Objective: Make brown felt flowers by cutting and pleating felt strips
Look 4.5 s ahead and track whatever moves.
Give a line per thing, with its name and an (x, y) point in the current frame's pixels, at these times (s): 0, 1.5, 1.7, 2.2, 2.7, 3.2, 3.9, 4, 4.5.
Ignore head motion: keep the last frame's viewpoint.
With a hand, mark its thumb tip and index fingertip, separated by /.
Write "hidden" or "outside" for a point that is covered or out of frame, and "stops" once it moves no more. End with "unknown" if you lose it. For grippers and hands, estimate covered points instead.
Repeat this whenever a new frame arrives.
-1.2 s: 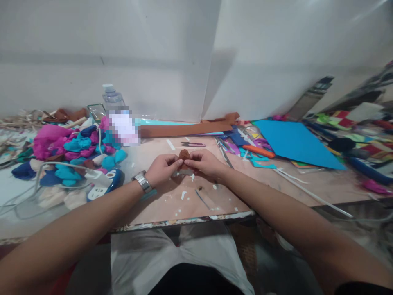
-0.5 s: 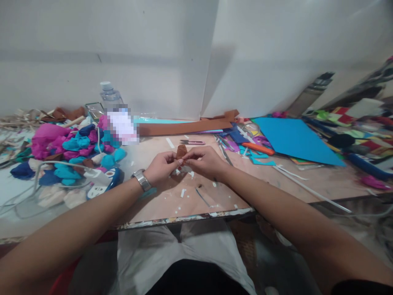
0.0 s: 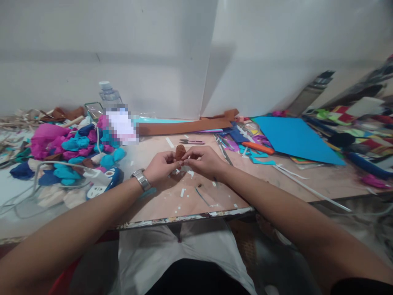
right hand: (183, 161)/(183, 160) (186, 160)/(185, 160) (185, 161)/(186, 159) (185, 163)/(187, 152) (185, 163)/(184, 157) (189, 162)/(184, 163) (185, 160)/(184, 161) (185, 161)/(185, 161) (185, 162)/(192, 156)

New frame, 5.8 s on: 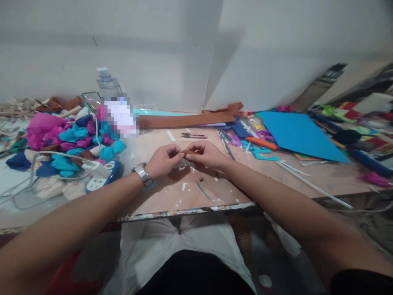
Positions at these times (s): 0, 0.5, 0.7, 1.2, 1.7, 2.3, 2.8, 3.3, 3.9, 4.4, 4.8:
small folded brown felt piece: (190, 153) (192, 159) (191, 162) (190, 164) (189, 163) (189, 165) (189, 164) (190, 163) stops

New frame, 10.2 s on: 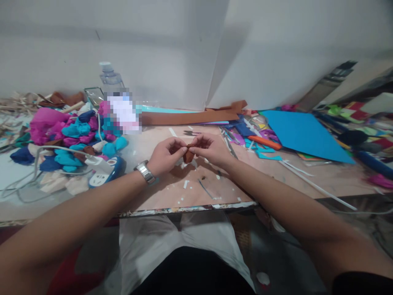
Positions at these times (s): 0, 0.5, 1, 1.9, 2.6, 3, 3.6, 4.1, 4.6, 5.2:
left hand: (189, 148)/(186, 148) (188, 148)/(186, 151) (189, 147)/(186, 157) (193, 154)/(189, 158) (191, 152)/(188, 156) (189, 150)/(186, 156) (191, 148)/(189, 155) stops
right hand: (188, 150)/(193, 147) (188, 148)/(190, 148) (188, 151)/(189, 151) (189, 148)/(189, 149) (186, 151)/(186, 150) (190, 150)/(185, 150) (190, 147)/(186, 152) (188, 148)/(189, 151) stops

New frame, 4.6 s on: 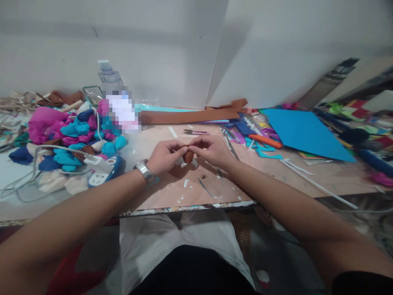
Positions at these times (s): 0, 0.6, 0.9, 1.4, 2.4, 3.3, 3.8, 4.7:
small folded brown felt piece: (189, 156) (191, 155) (188, 156) (188, 154) (189, 155) (190, 156) (184, 147) (186, 143)

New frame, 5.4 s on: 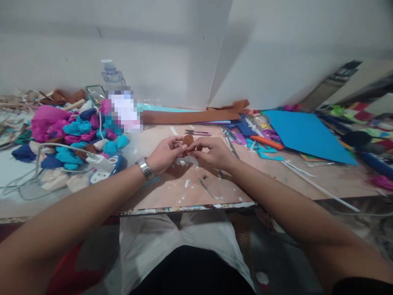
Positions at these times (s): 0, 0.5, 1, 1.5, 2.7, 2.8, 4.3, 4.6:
small folded brown felt piece: (188, 142) (188, 143) (190, 145) (191, 144) (186, 151) (186, 151) (198, 153) (197, 153)
left hand: (192, 146)/(189, 140) (192, 151)/(189, 138) (194, 155)/(192, 139) (194, 153)/(189, 138) (190, 158)/(188, 149) (189, 157)/(187, 149) (192, 157)/(185, 150) (191, 154)/(185, 150)
right hand: (191, 153)/(188, 151) (189, 152)/(192, 148) (191, 155)/(192, 137) (191, 154)/(190, 136) (190, 155)/(189, 152) (190, 154)/(191, 152) (189, 161)/(190, 153) (190, 160)/(190, 158)

